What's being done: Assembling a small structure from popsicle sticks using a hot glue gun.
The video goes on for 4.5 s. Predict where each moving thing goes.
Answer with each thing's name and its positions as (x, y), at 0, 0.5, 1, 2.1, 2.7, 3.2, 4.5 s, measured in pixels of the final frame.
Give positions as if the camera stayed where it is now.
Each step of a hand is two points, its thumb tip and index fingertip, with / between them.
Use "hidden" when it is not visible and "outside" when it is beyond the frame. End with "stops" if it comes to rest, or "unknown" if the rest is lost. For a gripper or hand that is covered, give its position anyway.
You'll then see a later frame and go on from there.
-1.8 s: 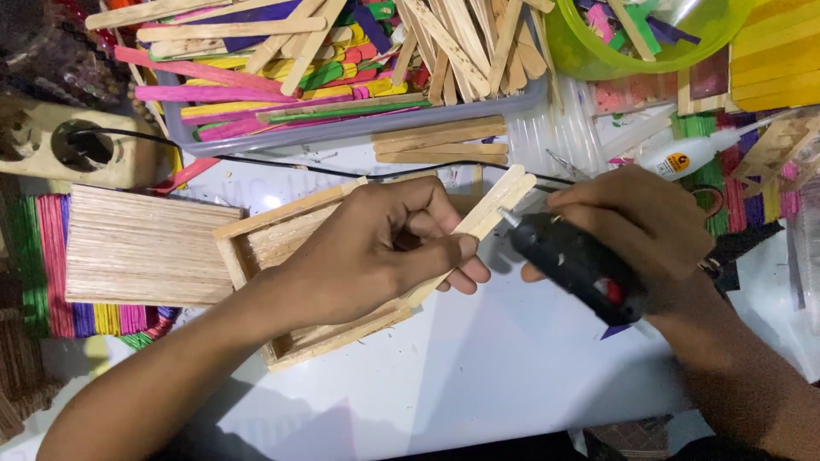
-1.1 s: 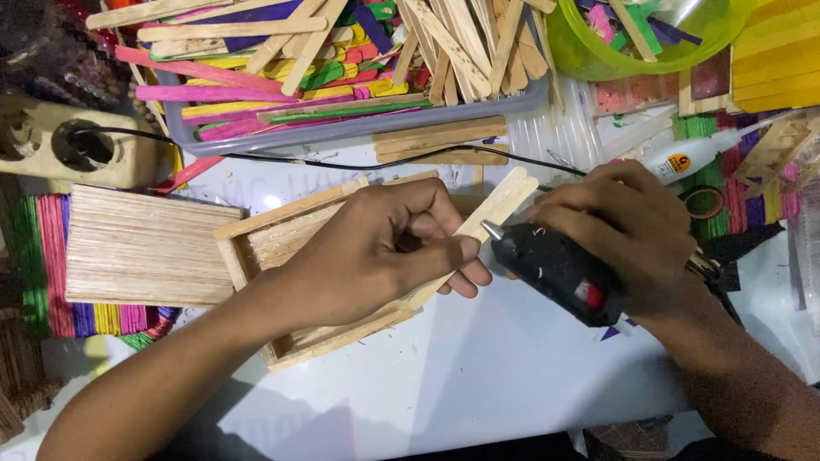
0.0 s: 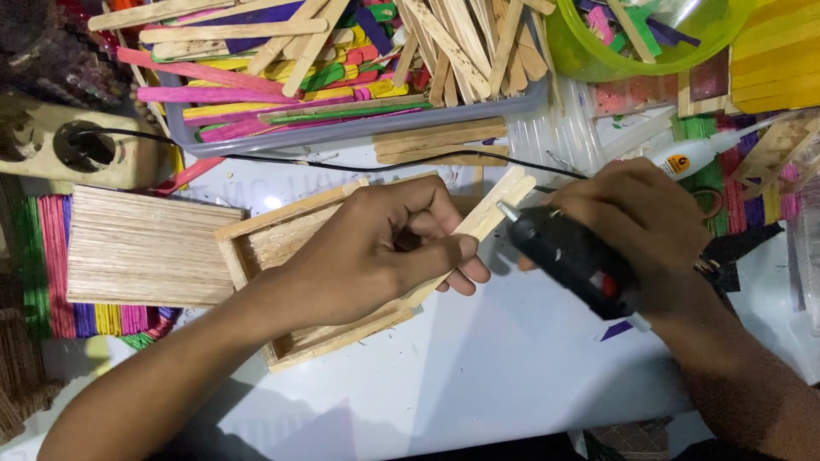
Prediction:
black hot glue gun: (573, 259) (566, 261) (580, 253) (596, 240) (557, 271) (554, 275) (627, 237)
pair of plain popsicle sticks joined side by side: (471, 234) (470, 233) (471, 232) (470, 239) (469, 234) (469, 234) (469, 273)
left hand: (473, 249)/(455, 257) (472, 248)/(457, 256) (470, 248)/(455, 256) (471, 256)/(454, 258) (473, 249)/(458, 257) (471, 250)/(459, 257) (470, 290)/(465, 292)
right hand: (521, 257)/(550, 216) (508, 251)/(546, 220) (518, 246)/(561, 203) (542, 249)/(577, 194) (497, 254)/(535, 226) (497, 264)/(535, 224) (552, 231)/(545, 243)

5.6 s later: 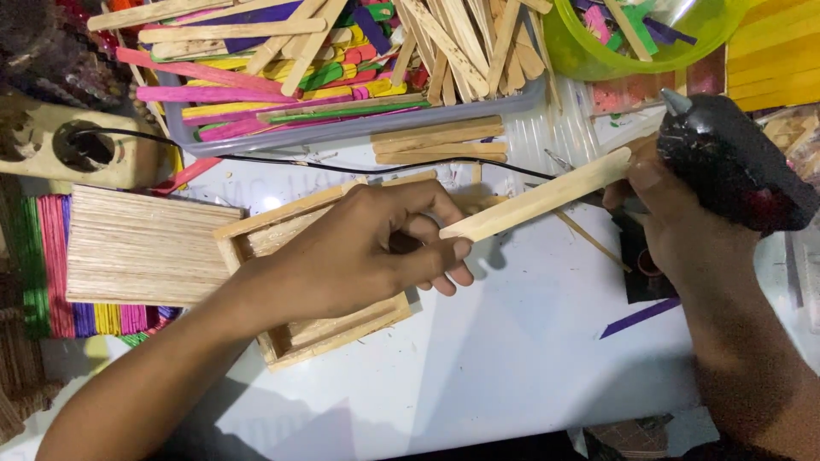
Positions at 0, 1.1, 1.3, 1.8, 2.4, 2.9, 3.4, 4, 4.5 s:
black hot glue gun: (730, 164) (714, 170) (711, 172) (711, 174) (697, 178) (681, 190) (698, 178) (557, 265) (557, 276)
pair of plain popsicle sticks joined side by side: (536, 201) (529, 212) (527, 215) (525, 216) (516, 224) (503, 235) (498, 229) (491, 181) (496, 183)
left hand: (465, 252)/(458, 257) (452, 252)/(459, 257) (454, 256)/(461, 260) (455, 257)/(461, 260) (465, 265)/(467, 271) (479, 270)/(471, 284) (479, 263)/(477, 277) (470, 235)/(473, 244) (469, 238)/(475, 248)
right hand: (624, 162)/(650, 176) (618, 163)/(617, 200) (615, 160)/(611, 200) (616, 159)/(609, 206) (607, 161)/(600, 205) (589, 181)/(583, 214) (638, 191)/(594, 193) (545, 241)/(532, 225) (522, 272)/(528, 263)

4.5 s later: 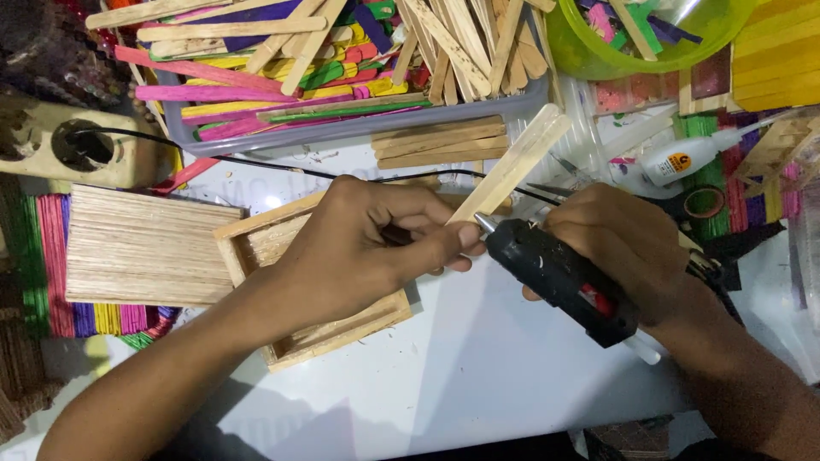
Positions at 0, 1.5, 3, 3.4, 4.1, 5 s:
black hot glue gun: (560, 277) (569, 274) (583, 245) (584, 246) (592, 241) (560, 276)
right hand: (525, 272)/(531, 264) (519, 270)/(541, 243) (548, 230)/(573, 190) (555, 215)/(575, 192) (542, 236)/(582, 185) (540, 233)/(537, 221)

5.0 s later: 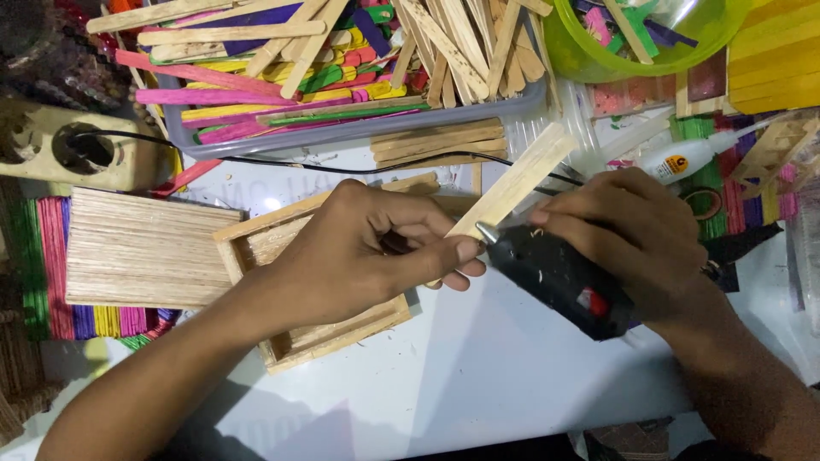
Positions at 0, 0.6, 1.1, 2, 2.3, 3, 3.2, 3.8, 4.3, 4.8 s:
black hot glue gun: (559, 278) (684, 236) (684, 217) (682, 242) (587, 280) (575, 281) (577, 281) (596, 259) (568, 265) (573, 266)
pair of plain popsicle sticks joined side by side: (500, 202) (497, 232) (490, 262) (528, 168) (527, 151) (530, 162) stops
left hand: (471, 255)/(478, 267) (477, 279)/(487, 280) (478, 290)/(474, 305) (474, 253)/(474, 268) (475, 251)/(481, 260) (478, 258)/(484, 266) stops
right hand: (539, 235)/(536, 223) (586, 193)/(594, 236) (573, 209)/(576, 237) (609, 220)/(616, 189) (535, 297)/(549, 256) (519, 299)/(551, 262) (522, 298)/(553, 267) (544, 281)/(571, 224) (552, 235)/(547, 227) (559, 222)/(557, 229)

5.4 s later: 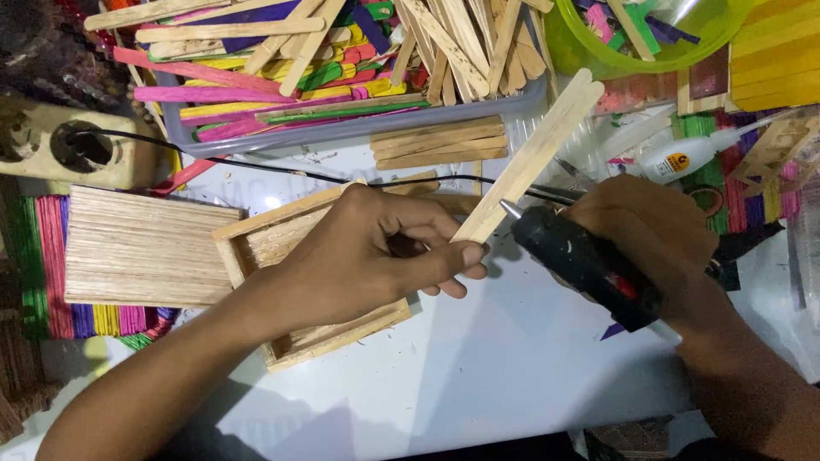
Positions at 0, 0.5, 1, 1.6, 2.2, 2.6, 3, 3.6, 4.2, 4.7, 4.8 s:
black hot glue gun: (584, 262) (595, 260) (597, 260) (567, 277) (575, 273) (568, 281) (580, 266) (585, 271) (562, 285) (597, 260) (592, 265)
pair of plain popsicle sticks joined side by side: (527, 161) (529, 162) (528, 162) (525, 161) (530, 167) (528, 173) (530, 176) stops
left hand: (477, 258)/(483, 269) (475, 261)/(482, 270) (476, 261)/(482, 268) (476, 256)/(479, 270) (475, 265)/(484, 272) (473, 270)/(479, 283) (473, 271)/(477, 285) (475, 275)/(476, 289) (476, 274)/(476, 284) stops
right hand: (547, 246)/(568, 228) (541, 242)/(579, 222) (546, 249)/(569, 223) (550, 237)/(554, 244) (552, 227)/(557, 234) (551, 235)/(548, 232) (551, 222)/(562, 227) (551, 231)/(556, 230) (538, 237)/(538, 240) (560, 221)/(573, 208) (558, 220)/(568, 212)

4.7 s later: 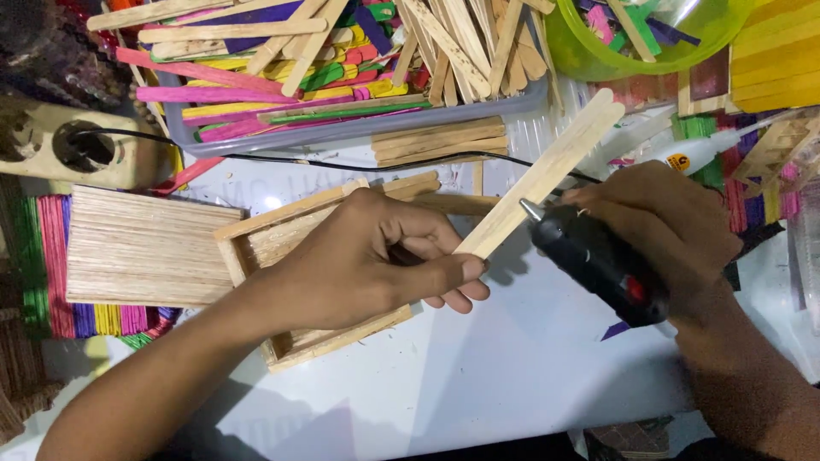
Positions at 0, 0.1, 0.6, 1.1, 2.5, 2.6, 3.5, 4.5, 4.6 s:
black hot glue gun: (598, 261) (593, 266) (580, 274) (559, 288) (603, 260) (624, 252) (735, 184) (723, 202) (671, 246)
pair of plain popsicle sticks joined side by side: (538, 178) (538, 176) (535, 175) (536, 181) (535, 179) (531, 175) (541, 219) (511, 173) (494, 178)
left hand: (475, 277)/(482, 285) (476, 277)/(483, 284) (475, 271)/(479, 285) (474, 275)/(475, 286) (473, 277)/(474, 284) (470, 272)/(470, 286) (470, 293)/(461, 305) (436, 179)/(439, 192) (423, 160)/(421, 176)
right hand: (561, 222)/(574, 209) (559, 221)/(569, 213) (555, 233)/(558, 231) (541, 247)/(536, 240) (570, 240)/(582, 208) (559, 243)/(594, 202) (633, 177)/(629, 171) (616, 192)/(613, 206) (574, 239)/(597, 251)

